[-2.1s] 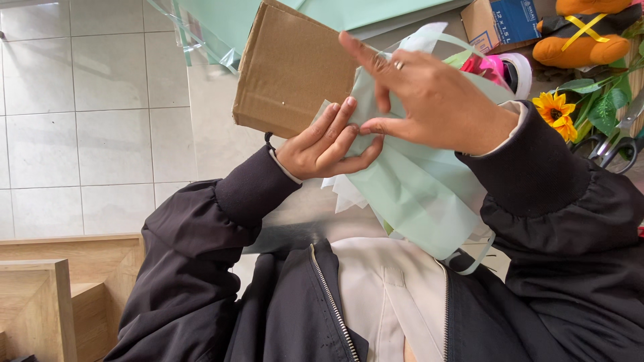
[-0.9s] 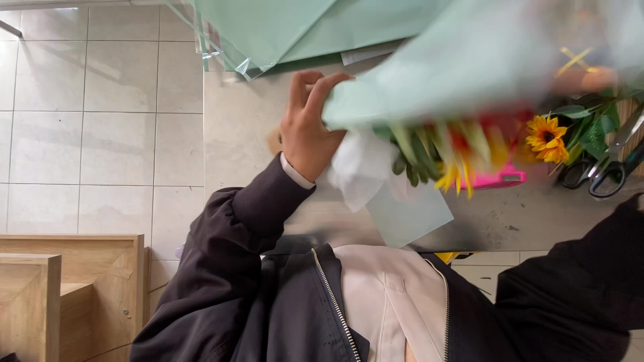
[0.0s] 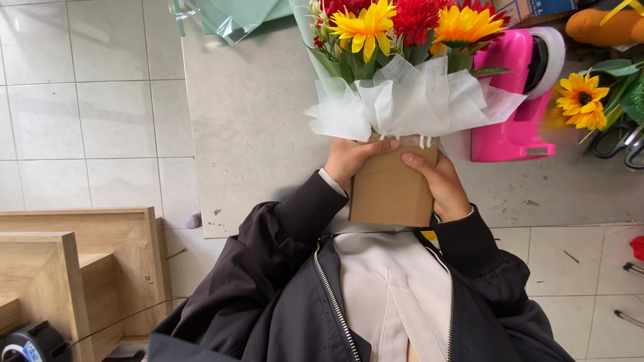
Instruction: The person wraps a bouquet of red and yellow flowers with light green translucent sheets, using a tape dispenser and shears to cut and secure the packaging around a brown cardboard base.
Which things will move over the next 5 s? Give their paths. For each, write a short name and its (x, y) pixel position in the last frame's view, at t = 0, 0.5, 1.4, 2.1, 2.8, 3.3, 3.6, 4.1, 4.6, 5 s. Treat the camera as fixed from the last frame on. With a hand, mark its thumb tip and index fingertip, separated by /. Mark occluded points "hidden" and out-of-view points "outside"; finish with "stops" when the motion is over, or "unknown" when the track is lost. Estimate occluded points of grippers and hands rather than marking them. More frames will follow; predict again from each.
red and yellow bouquet with green wrap and cardboard base: (401, 90) (395, 111) (390, 108) (396, 121) (394, 117) (398, 115) (396, 114) (396, 116) (394, 117) (393, 127)
left hand: (411, 143)/(383, 124) (407, 155)/(372, 149) (348, 159)/(347, 167) (347, 167)/(351, 181) (353, 164)/(358, 168) (346, 169)/(349, 181) (346, 163)/(346, 180) (351, 164)/(348, 179) (352, 168)/(351, 179) (349, 169)/(354, 174)
right hand: (399, 155)/(408, 147) (398, 157)/(407, 156) (400, 167)/(420, 151) (400, 169)/(419, 153) (400, 172)/(416, 154) (401, 171)/(417, 152) (406, 171)/(420, 153) (405, 175)/(418, 156) (402, 176)/(412, 162) (401, 174)/(410, 159)

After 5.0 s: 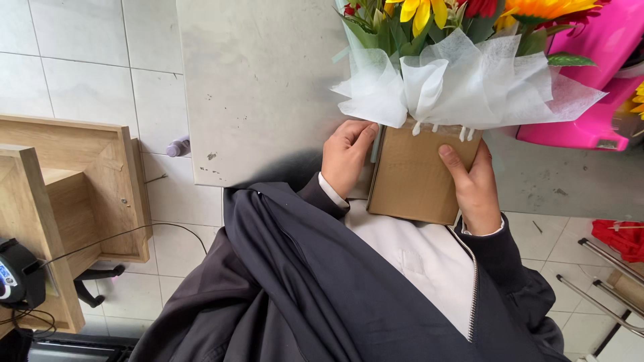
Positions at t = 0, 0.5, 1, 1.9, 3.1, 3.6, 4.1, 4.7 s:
red and yellow bouquet with green wrap and cardboard base: (443, 85) (444, 87) (442, 85) (444, 83) (493, 66) (445, 54) (473, 28) (459, 18)
left hand: (375, 129)/(378, 135) (381, 130)/(381, 135) (380, 130)/(379, 133) (379, 125)/(374, 132) (370, 139)/(366, 107) (362, 35)/(438, 81) outside outside
right hand: (441, 147)/(453, 130) (439, 149)/(454, 130) (435, 149)/(453, 131) (437, 149)/(452, 131) (434, 157)/(443, 140) (407, 142)/(426, 123) (616, 128)/(588, 132) (531, 235)/(620, 219)

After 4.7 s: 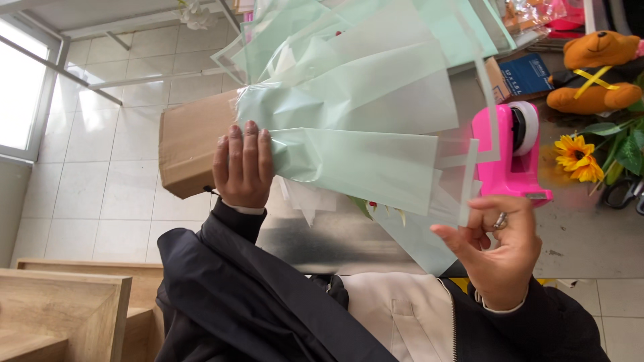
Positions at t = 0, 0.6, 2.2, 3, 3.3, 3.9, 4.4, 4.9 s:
red and yellow bouquet with green wrap and cardboard base: (337, 136) (345, 140) (374, 120) (346, 97) (349, 115) (372, 135) (394, 129) (409, 154)
left hand: (260, 138)/(265, 138) (263, 136)/(269, 136) (305, 154)/(295, 134) (248, 111)/(254, 110) (282, 135)/(277, 117) (313, 162)/(329, 150) (363, 193)/(367, 167) (345, 168)/(365, 161)
right hand: (434, 232)/(472, 210) (449, 213)/(468, 228) (464, 43)/outside (480, 137)/(510, 142) (519, 157)/(586, 77) (608, 139)/(638, 110) (391, 218)/(410, 188) (400, 226)/(414, 205)

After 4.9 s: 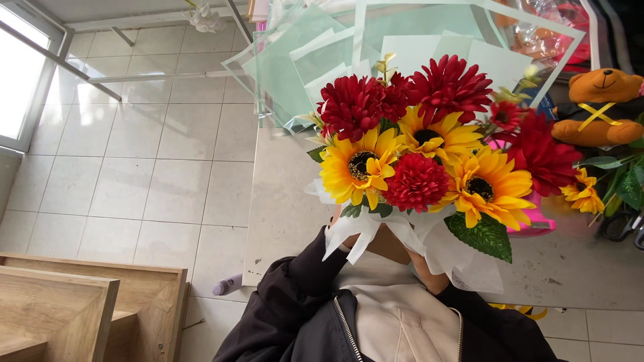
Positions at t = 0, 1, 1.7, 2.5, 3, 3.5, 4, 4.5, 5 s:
red and yellow bouquet with green wrap and cardboard base: (418, 171) (386, 175) stops
left hand: (353, 180)/(373, 175) (399, 214)/(377, 205) (388, 211)/(375, 192) (388, 212)/(376, 204) (388, 211)/(374, 206) (387, 212)/(375, 205) (388, 212)/(375, 200) (390, 212)/(378, 214) (390, 212)/(378, 207)
right hand: (403, 242)/(419, 221) (381, 224)/(391, 221) (422, 248)/(432, 246) (540, 184)/(534, 196) (573, 226)/(576, 233) (527, 182)/(567, 183) (532, 157)/(561, 156) (541, 169)/(568, 170) (560, 243)/(562, 252)

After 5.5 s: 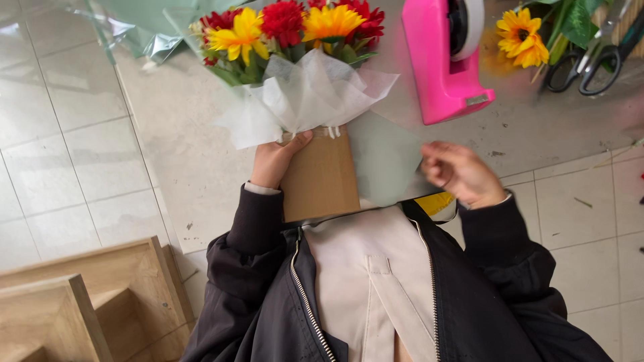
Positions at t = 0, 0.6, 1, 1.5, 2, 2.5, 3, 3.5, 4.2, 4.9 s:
red and yellow bouquet with green wrap and cardboard base: (302, 99) (303, 100) (301, 95) (306, 91) (303, 87) (299, 86) (303, 84) (308, 82) (308, 84) (321, 87)
strip of clear tape: (420, 147) (283, 142) (278, 146) (262, 137) (262, 136) hidden hidden hidden hidden hidden
left hand: (321, 129)/(295, 132) (312, 138)/(301, 124) (314, 145)/(287, 130) (325, 139)/(281, 119) (311, 141)/(274, 120) (316, 142)/(265, 130) (316, 137)/(293, 117) (321, 140)/(304, 129) (318, 142)/(303, 132) (311, 139)/(299, 123)
right hand: (429, 146)/(426, 154) (289, 147)/(291, 148) (287, 151)/(291, 153) (264, 137)/(270, 137) (270, 134)/(274, 120) (278, 138)/(276, 114) (282, 135)/(283, 108) (295, 131)/(300, 111) (301, 135)/(306, 117) (307, 135)/(316, 126)

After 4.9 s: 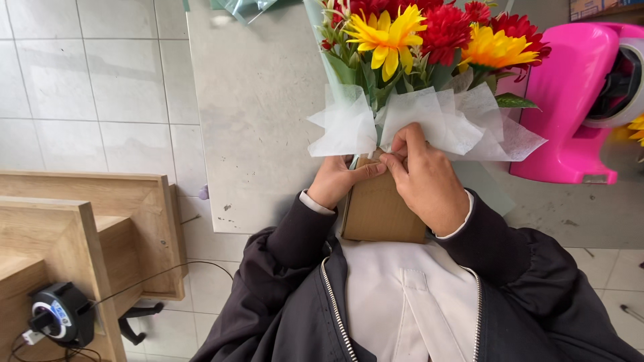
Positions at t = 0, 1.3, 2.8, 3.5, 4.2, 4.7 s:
red and yellow bouquet with green wrap and cardboard base: (418, 111) (413, 115) (460, 98) (399, 88) (367, 100) (372, 105)
left hand: (391, 167)/(373, 137) (390, 159)/(365, 137) (381, 111)/(381, 85) (246, 158)/(241, 143) (263, 163)/(233, 125) (247, 198)/(230, 146)
right hand: (385, 159)/(400, 153) (397, 162)/(410, 161) (392, 339)/(384, 335) outside (567, 225)/(590, 222) (607, 201)/(617, 217)

